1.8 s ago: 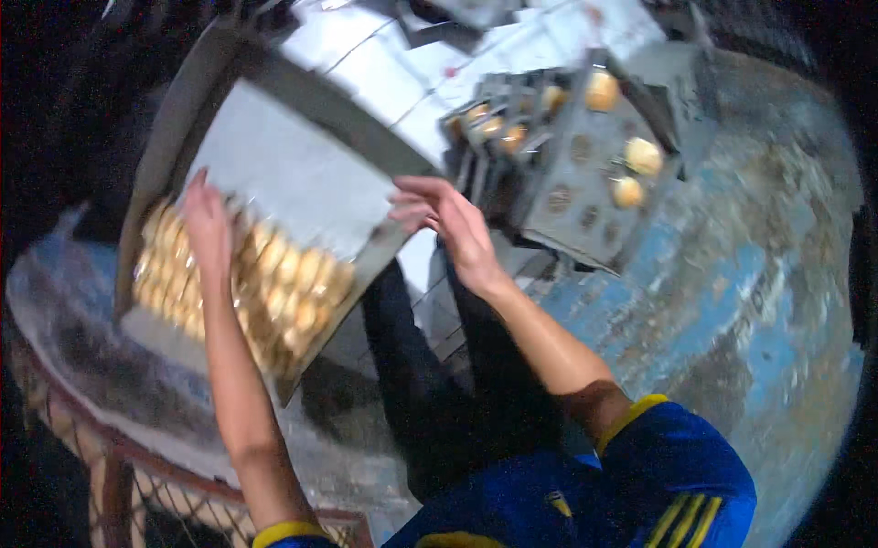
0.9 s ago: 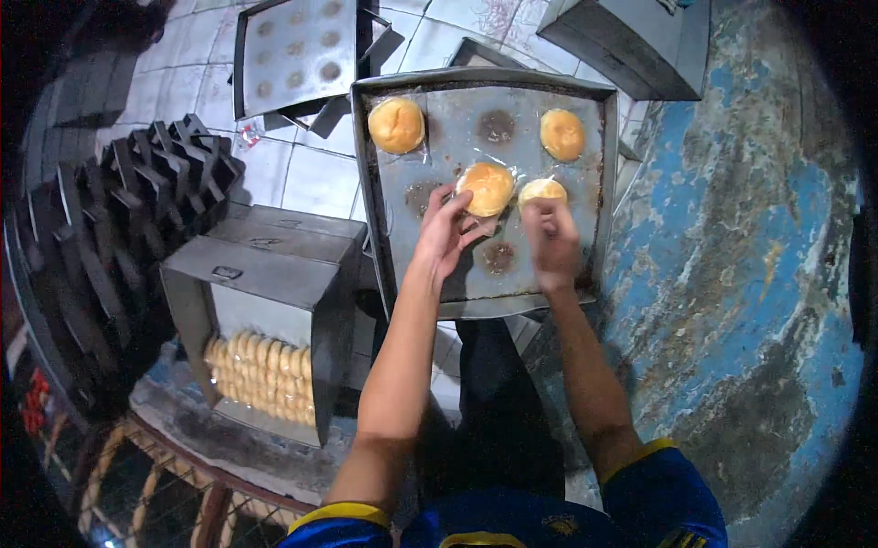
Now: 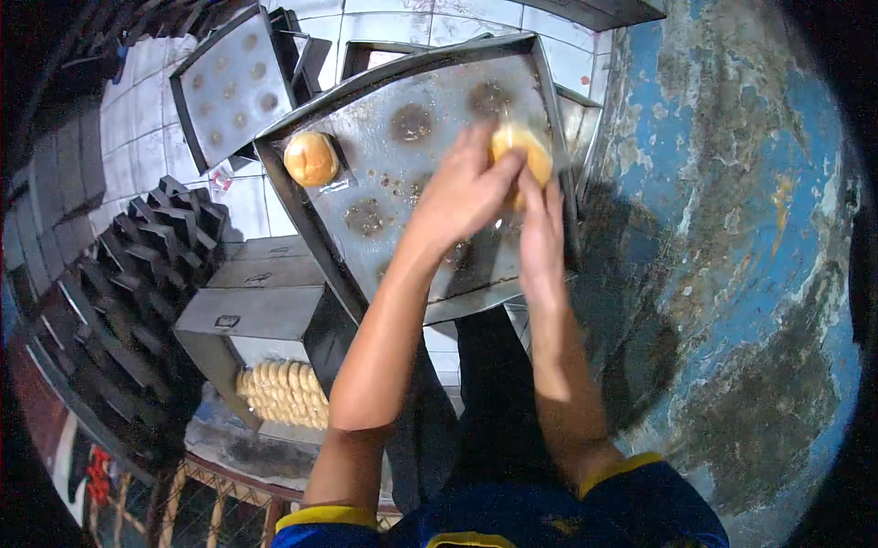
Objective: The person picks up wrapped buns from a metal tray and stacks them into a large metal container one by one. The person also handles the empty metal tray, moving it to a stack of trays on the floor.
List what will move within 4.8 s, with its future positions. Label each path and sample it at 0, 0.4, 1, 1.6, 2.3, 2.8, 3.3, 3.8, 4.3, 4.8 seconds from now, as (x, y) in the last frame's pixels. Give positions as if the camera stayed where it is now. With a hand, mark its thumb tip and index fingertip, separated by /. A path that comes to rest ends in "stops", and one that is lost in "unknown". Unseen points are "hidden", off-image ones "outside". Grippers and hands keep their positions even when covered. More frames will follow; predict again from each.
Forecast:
metal baking tray with dark round marks: (423, 185) (423, 185) (423, 185) (423, 185) (423, 185) (423, 185) (423, 185) (417, 190) (436, 191) (266, 145)
stack of wrapped buns: (519, 158) (451, 170) (340, 132) (237, 364) (243, 364) stops
left hand: (518, 150)/(494, 128) (436, 173)/(403, 149) (276, 166)/(301, 147) (234, 423)/(222, 384) (234, 394)/(244, 376) (240, 375)/(228, 381) (302, 426)/(296, 414) (297, 410)/(286, 394) (248, 307)/(233, 297) (260, 307)/(254, 301)
right hand: (524, 171)/(529, 159) (443, 174)/(446, 151) (321, 123)/(334, 116) (233, 392)/(231, 353) (219, 378)/(235, 352) (223, 366)/(245, 337) (214, 360)/(217, 338) (457, 316)/(460, 311) (462, 327)/(462, 309) (275, 168)/(270, 167)

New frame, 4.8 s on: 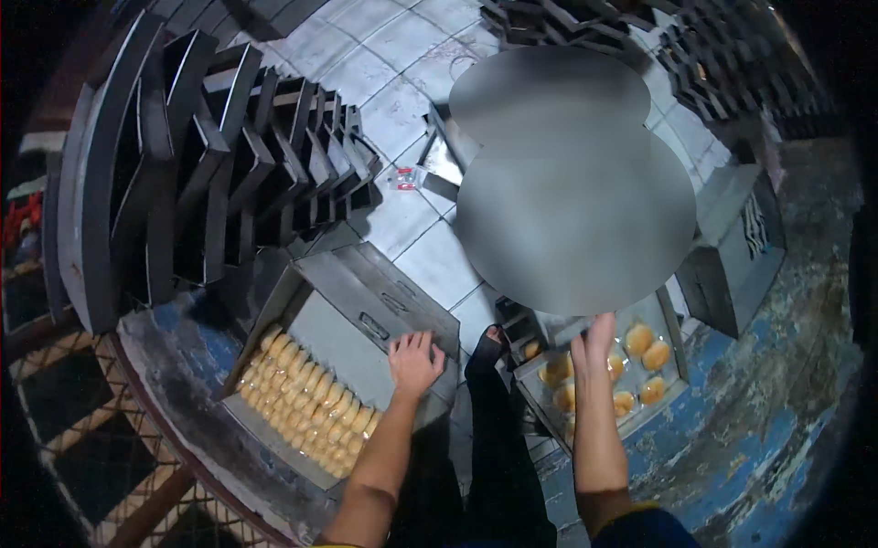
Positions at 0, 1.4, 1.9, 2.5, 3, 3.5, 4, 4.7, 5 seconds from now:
metal baking tray with dark round marks: (576, 260) (516, 150) stops
stack of wrapped buns: hidden (586, 399) (580, 399) (625, 370) (665, 358) (656, 363) (674, 356) (396, 435) (386, 395)
left hand: (433, 346)/(428, 335) (564, 417)/(568, 407) (577, 408)/(563, 391) (626, 379)/(613, 349) (671, 373)/(662, 331) (668, 369)/(651, 335) (687, 359)/(665, 332) (378, 463)/(393, 432) (358, 386)/(392, 387)
right hand: (593, 298)/(588, 291) (579, 416)/(583, 409) (576, 412)/(590, 395) (636, 375)/(638, 373) (673, 372)/(660, 354) (676, 374)/(662, 357) (690, 365)/(676, 353) (394, 454)/(411, 395) (348, 384)/(376, 390)

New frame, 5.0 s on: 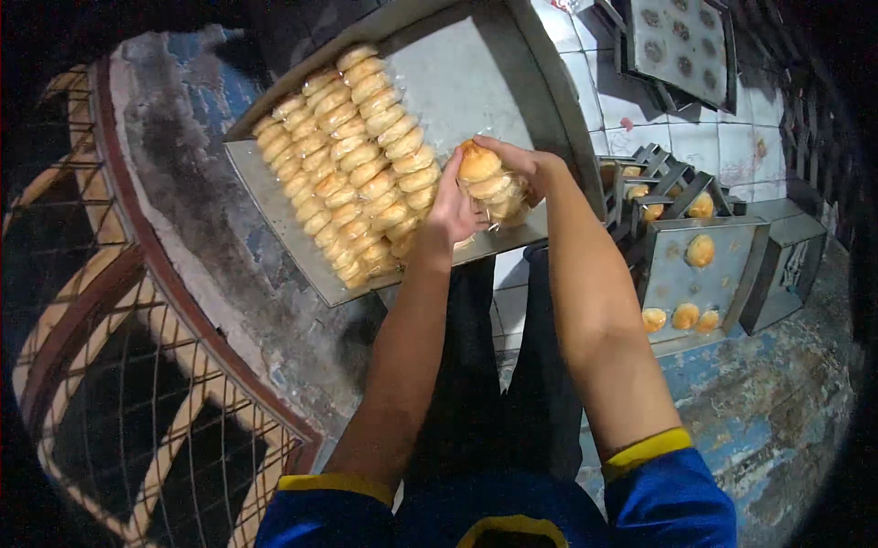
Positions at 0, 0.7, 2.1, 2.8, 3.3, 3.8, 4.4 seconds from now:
stack of wrapped buns: (490, 181) (479, 200) stops
stack of wrapped buns: (653, 319) (653, 319) (648, 321) (680, 320) (709, 321) (708, 269) (677, 234)
left hand: (460, 153)/(500, 175) (482, 143)/(478, 142) (656, 300)/(660, 286) (689, 327)/(687, 308) (713, 314)/(702, 308) (731, 281)/(723, 243) (685, 269)/(646, 190)
right hand: (469, 136)/(474, 171) (496, 143)/(511, 179) (656, 329)/(652, 330) (687, 331)/(667, 322) (724, 322)/(720, 315) (723, 292)/(700, 270) (700, 282)/(704, 200)

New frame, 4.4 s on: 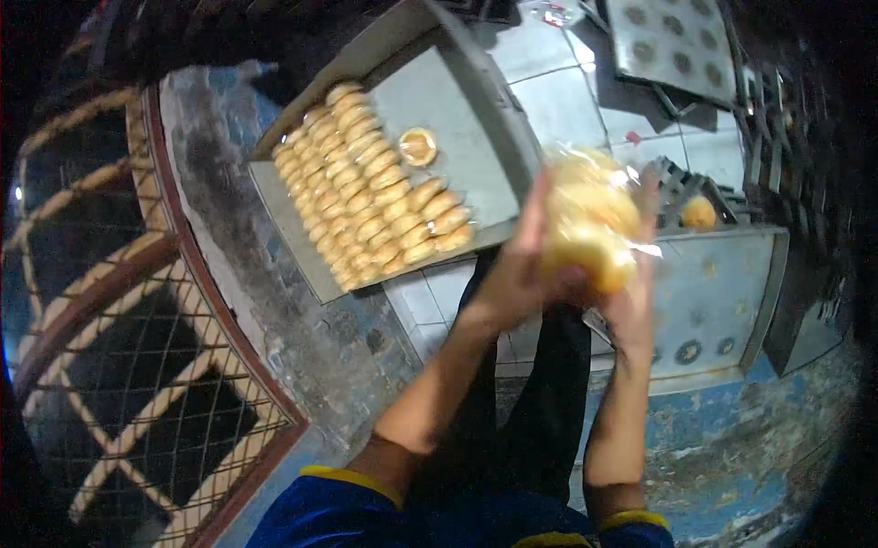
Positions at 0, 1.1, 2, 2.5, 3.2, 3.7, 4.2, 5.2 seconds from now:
shiny metal baking tray: (702, 304) (702, 304) (702, 304) (702, 304) (702, 304) (696, 301) (711, 287) (695, 96)
stack of wrapped buns: (590, 222) (406, 132) (425, 149) (418, 158) (424, 152) (406, 150) stops
left hand: (584, 260)/(561, 179) (369, 115)/(404, 140) (425, 101)/(428, 113) (416, 102)/(412, 101) (413, 83)/(414, 90) (641, 274)/(642, 228) (651, 227)/(644, 211) (628, 303)/(629, 293)
right hand: (595, 272)/(642, 182) (386, 95)/(412, 123) (430, 118)/(446, 119) (411, 119)/(434, 115) (450, 161)/(473, 158) (642, 390)/(642, 401) (648, 391)/(646, 389) (752, 112)/(747, 105)

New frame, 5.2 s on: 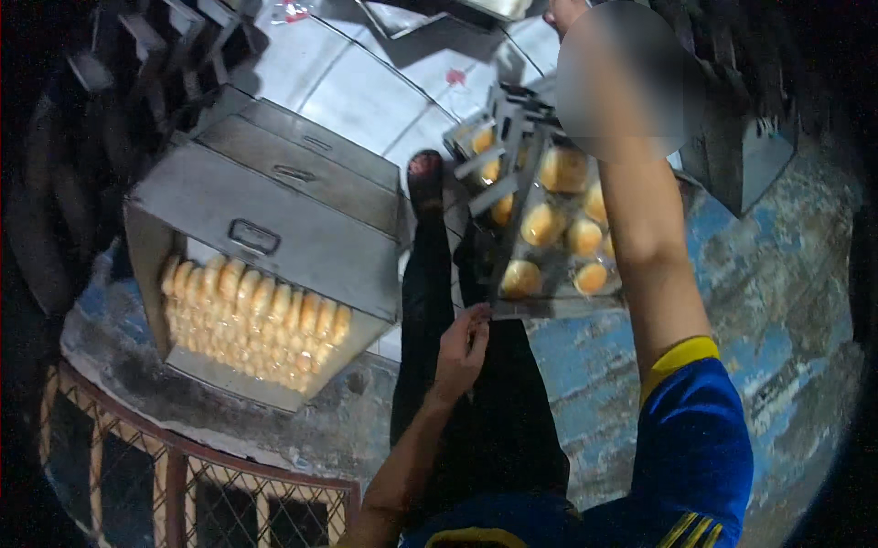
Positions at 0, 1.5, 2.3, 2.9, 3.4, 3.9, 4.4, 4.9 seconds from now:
shiny metal baking tray: (487, 7) outside stops
stack of wrapped buns: (520, 279) (602, 265) (599, 297) (641, 268) (640, 264) (268, 436) (166, 306) (162, 290)
left hand: (507, 325)/(506, 306) (604, 265)/(591, 227) (601, 300)/(582, 273) (645, 273)/(618, 231) (644, 285)/(635, 248) (288, 447)/(246, 373) (160, 321)/(177, 275) (169, 296)/(160, 287)
right hand: outside (587, 267)/(573, 248) (596, 299)/(598, 280) (639, 257)/(635, 234) (650, 260)/(635, 241) (303, 419)/(283, 327) (158, 289)/(177, 249) (158, 253)/(179, 224)

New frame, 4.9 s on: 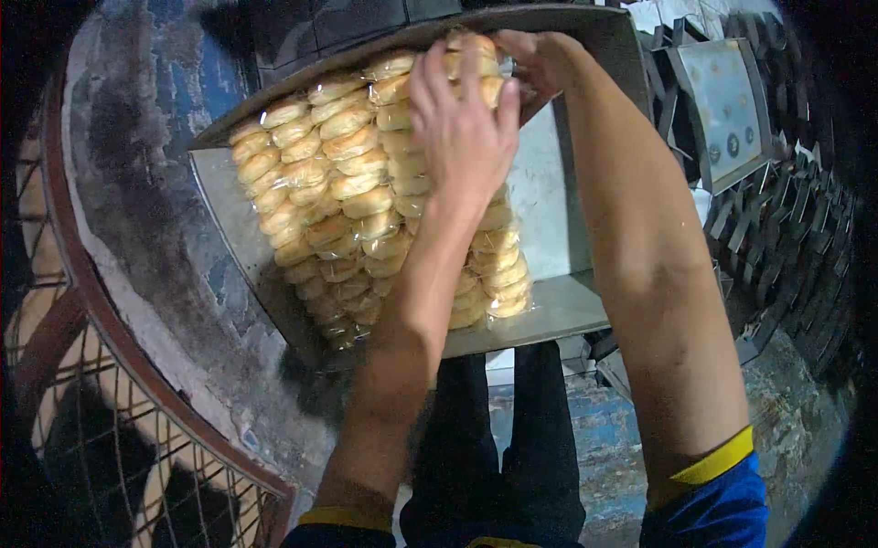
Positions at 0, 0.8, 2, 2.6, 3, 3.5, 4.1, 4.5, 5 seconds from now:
stack of wrapped buns: (476, 68) (472, 94) (464, 98) (463, 92) stops
single wrapped bun: hidden (468, 45) (468, 45) (472, 42) (528, 46) (387, 194) (399, 234) (545, 141) (537, 121)
left hand: (500, 87)/(448, 61) (451, 133)/(442, 109) (448, 144)/(446, 135) (439, 75)/(439, 59) (443, 82)/(438, 37) (404, 216)/(353, 180) (401, 259)/(351, 237) (489, 152)/(471, 95) (442, 73)/(428, 45)
right hand: (479, 43)/(483, 57) (546, 87)/(510, 80) (497, 92)/(482, 87) (503, 42)/(508, 40) (571, 57)/(560, 52) (551, 79)/(521, 57) (533, 50)/(511, 41) (543, 160)/(546, 131) (482, 64)/(488, 35)

